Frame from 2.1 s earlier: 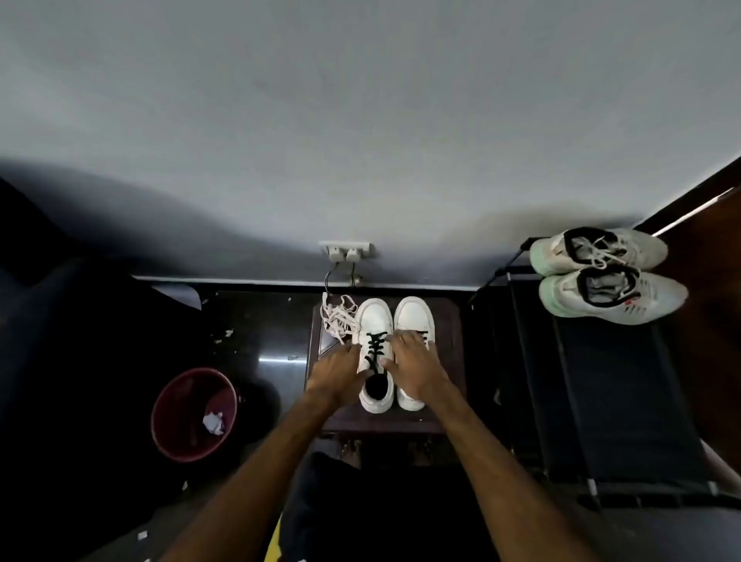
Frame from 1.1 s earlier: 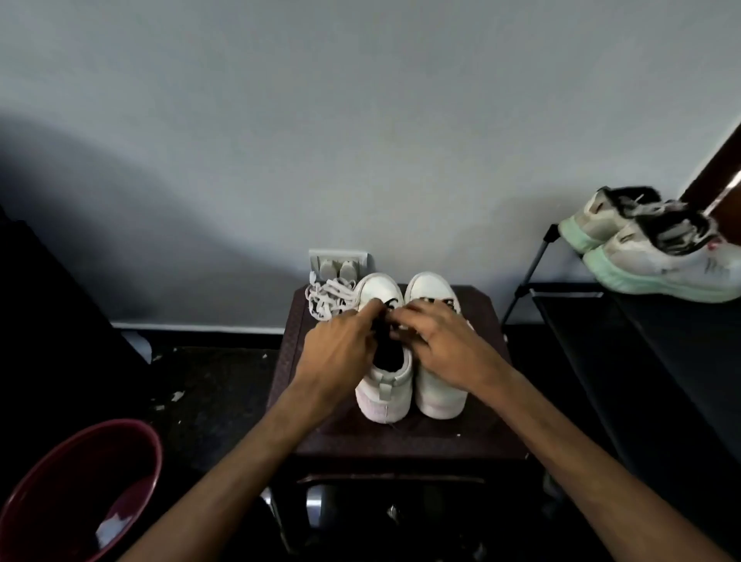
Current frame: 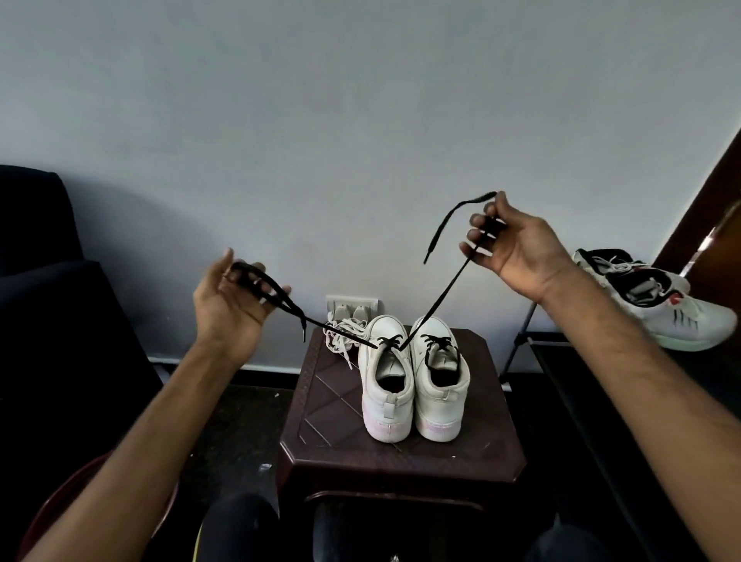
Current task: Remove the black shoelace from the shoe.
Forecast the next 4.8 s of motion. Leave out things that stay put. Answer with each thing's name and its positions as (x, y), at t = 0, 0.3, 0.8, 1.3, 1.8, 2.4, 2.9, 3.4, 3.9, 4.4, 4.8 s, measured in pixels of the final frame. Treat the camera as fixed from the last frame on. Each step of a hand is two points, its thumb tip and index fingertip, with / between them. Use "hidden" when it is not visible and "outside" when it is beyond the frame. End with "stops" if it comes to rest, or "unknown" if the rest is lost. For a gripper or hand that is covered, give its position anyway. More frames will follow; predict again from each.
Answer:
white sneaker with pink heel: (387, 380) (387, 380) (389, 383) (392, 386) (393, 386) (398, 381) (397, 383) (402, 386) (396, 379) (397, 386) (399, 387)
black shoelace: (391, 341) (390, 346) (393, 342) (401, 350) (400, 353) (401, 345) (393, 347) (403, 348) (371, 360) (407, 349) (407, 347)
left hand: (234, 252)/(234, 279) (365, 341)/(351, 354) (384, 360)/(393, 330) (394, 358)/(399, 336) (394, 366)/(398, 346) (392, 349)/(389, 345) (380, 339)/(378, 333) (401, 354)/(399, 346) (358, 347)/(347, 321) (410, 346)/(414, 338) (397, 352)/(392, 344)
right hand: (496, 192)/(493, 211) (423, 300)/(423, 317) (402, 353)/(417, 345) (410, 356)/(418, 345) (407, 354)/(412, 347) (415, 355)/(423, 347) (413, 355)/(420, 349) (414, 354)/(425, 351) (415, 357)/(420, 353) stops

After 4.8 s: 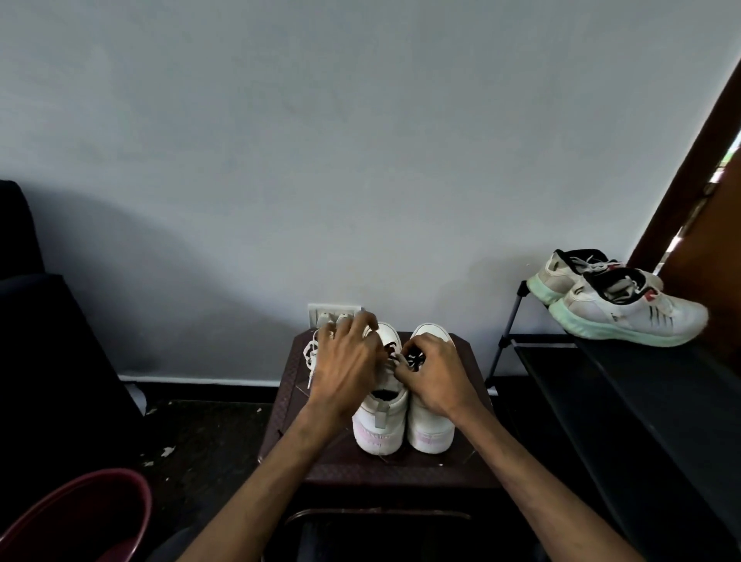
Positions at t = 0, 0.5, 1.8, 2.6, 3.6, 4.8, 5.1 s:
black shoelace: (389, 352) (384, 352) (312, 386) (371, 358) (388, 362) (372, 363) (384, 353)
left hand: (380, 357)/(374, 349) (376, 352)/(373, 340) (243, 295)/(240, 307) (357, 350)/(356, 355) (368, 347)/(364, 357) (362, 354)/(361, 365) (357, 350)/(352, 366)
right hand: (393, 362)/(401, 360) (393, 365)/(399, 355) (396, 362)/(402, 355) (400, 369)/(379, 350) (414, 373)/(415, 366) (384, 360)/(375, 345) (412, 338)/(417, 323)

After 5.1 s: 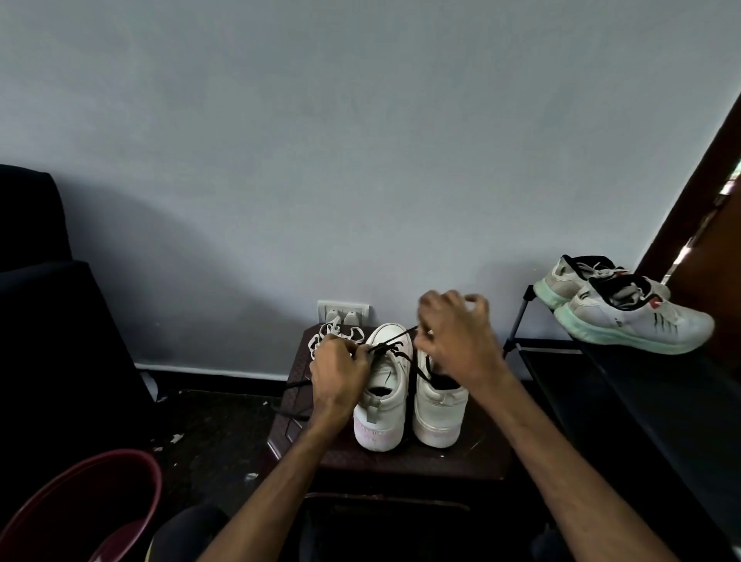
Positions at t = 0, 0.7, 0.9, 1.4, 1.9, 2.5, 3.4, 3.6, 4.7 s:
black shoelace: (391, 346) (391, 344) (423, 361) (383, 351) (393, 357) (396, 353) (391, 349) (388, 345) (398, 348)
left hand: (365, 343)/(360, 358) (364, 343)/(358, 356) (357, 344)/(350, 360) (369, 353)/(370, 342) (378, 354)/(384, 341) (390, 355)/(385, 337) (389, 338)/(390, 343) (379, 329)/(388, 345) (396, 345)/(394, 338)
right hand: (419, 333)/(424, 319) (423, 313)/(426, 312) (455, 262)/(459, 270) (392, 356)/(401, 349) (400, 353)/(406, 358) (403, 348)/(404, 353) (405, 347)/(412, 354) (409, 347)/(413, 351) (409, 343)/(411, 346)

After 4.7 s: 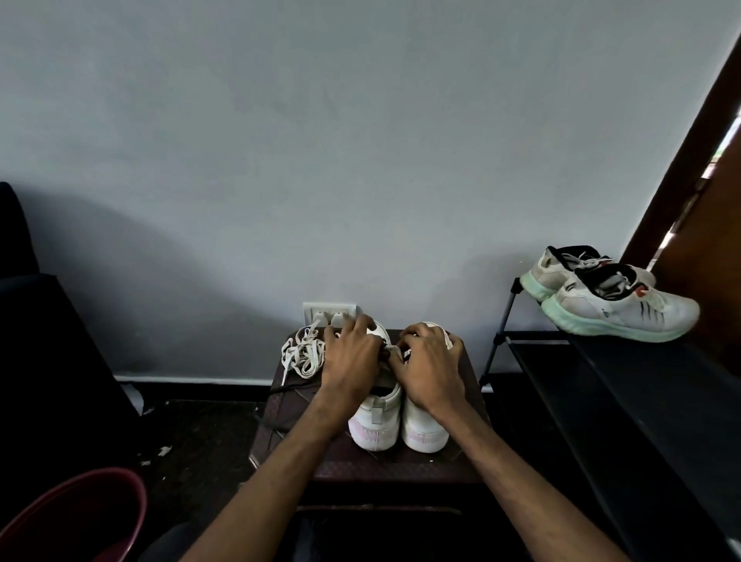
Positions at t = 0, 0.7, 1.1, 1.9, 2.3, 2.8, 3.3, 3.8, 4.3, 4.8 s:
black shoelace: (382, 351) (383, 349) (357, 341) (353, 356) (354, 360) (356, 350) (360, 356) (362, 357) (358, 356) (331, 319)
left hand: (380, 348)/(378, 340) (378, 349)/(373, 339) (319, 306)/(319, 312) (315, 312)/(315, 311) (334, 367)/(338, 373) (339, 350)/(352, 343) (360, 348)/(370, 345) (364, 350)/(371, 346) (362, 329)/(365, 337) (276, 231)/(290, 257)
right hand: (393, 346)/(396, 348) (391, 345)/(395, 346) (389, 346)/(402, 353) (391, 347)/(399, 350) (383, 350)/(376, 335) (373, 353)/(366, 345) (387, 349)/(379, 337) (380, 353)/(375, 336) (385, 361)/(374, 339) (385, 361)/(371, 346)

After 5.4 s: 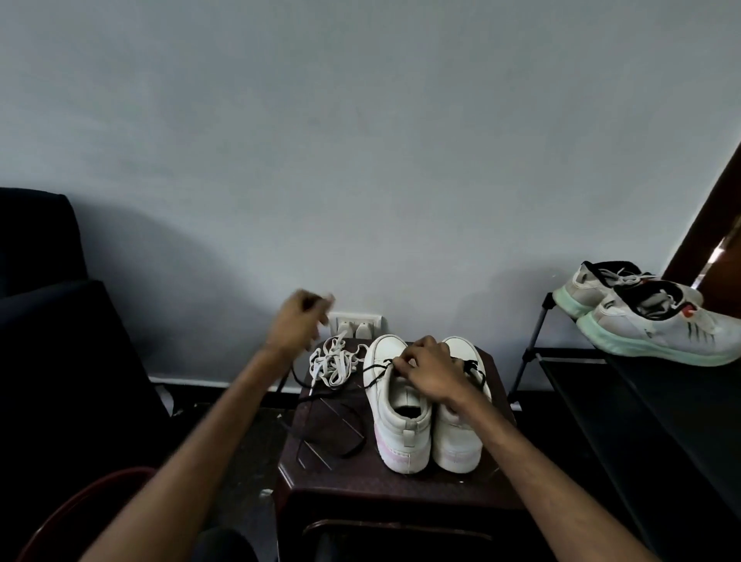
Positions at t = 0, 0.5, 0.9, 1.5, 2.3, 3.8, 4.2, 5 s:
white sneaker with pink heel: (398, 403) (390, 407) (383, 412) (385, 414) (389, 414) (395, 412) (393, 409) (391, 417)
black shoelace: (324, 392) (387, 369) (381, 372) (383, 375) (386, 378) (397, 374) (394, 371) (384, 372)
left hand: (332, 296)/(324, 309) (378, 363)/(368, 367) (369, 365)/(369, 369) (369, 367)/(366, 369) (368, 369)/(364, 372) (371, 365)/(368, 373) (367, 366)/(365, 374) (366, 369)/(364, 374)
right hand: (393, 358)/(398, 362) (393, 367)/(388, 364) (382, 370)/(383, 365) (385, 378)/(386, 369) (393, 384)/(387, 385) (383, 353)/(399, 352) (412, 354)/(411, 362) (395, 366)/(389, 352)

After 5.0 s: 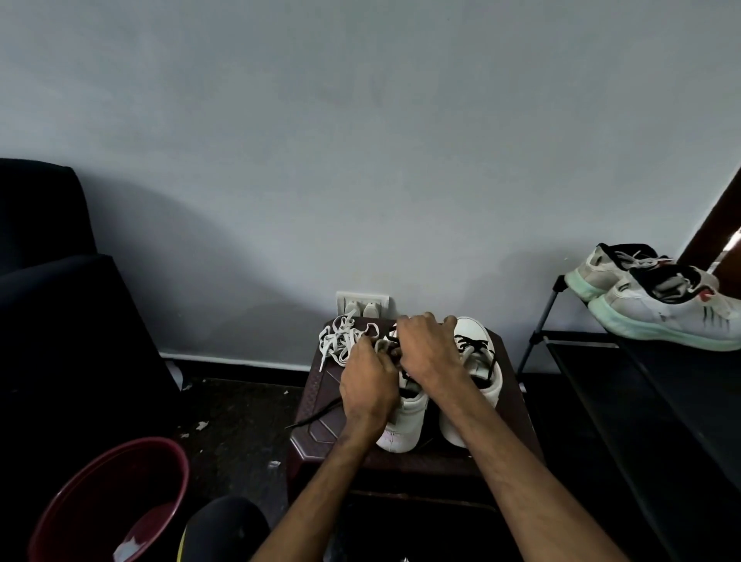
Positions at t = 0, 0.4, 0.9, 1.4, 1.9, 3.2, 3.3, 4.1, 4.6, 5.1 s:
white sneaker with pink heel: (403, 394) (404, 385) (416, 393) (419, 395) (422, 396) (416, 386) (416, 388) (417, 386) (417, 386) (423, 394)
black shoelace: (396, 350) (464, 338) (482, 273) (422, 342) (429, 346) (398, 344) (403, 345) (403, 345) (407, 341) (359, 386)
left hand: (378, 347)/(376, 352) (379, 344)/(375, 351) (373, 339)/(378, 353) (412, 333)/(402, 325) (405, 357)/(418, 339) (357, 312)/(356, 319) (381, 317)/(369, 317) (380, 325)/(378, 313) (387, 311)/(376, 311) (427, 338)/(424, 333)
right hand: (407, 345)/(400, 331) (483, 287)/(484, 284) (517, 162)/(510, 168) (426, 319)/(440, 307) (440, 352)/(450, 365) (441, 342)/(445, 349) (442, 342)/(445, 352) (447, 340)/(453, 355) (446, 340)/(450, 354) (443, 339)/(446, 349)

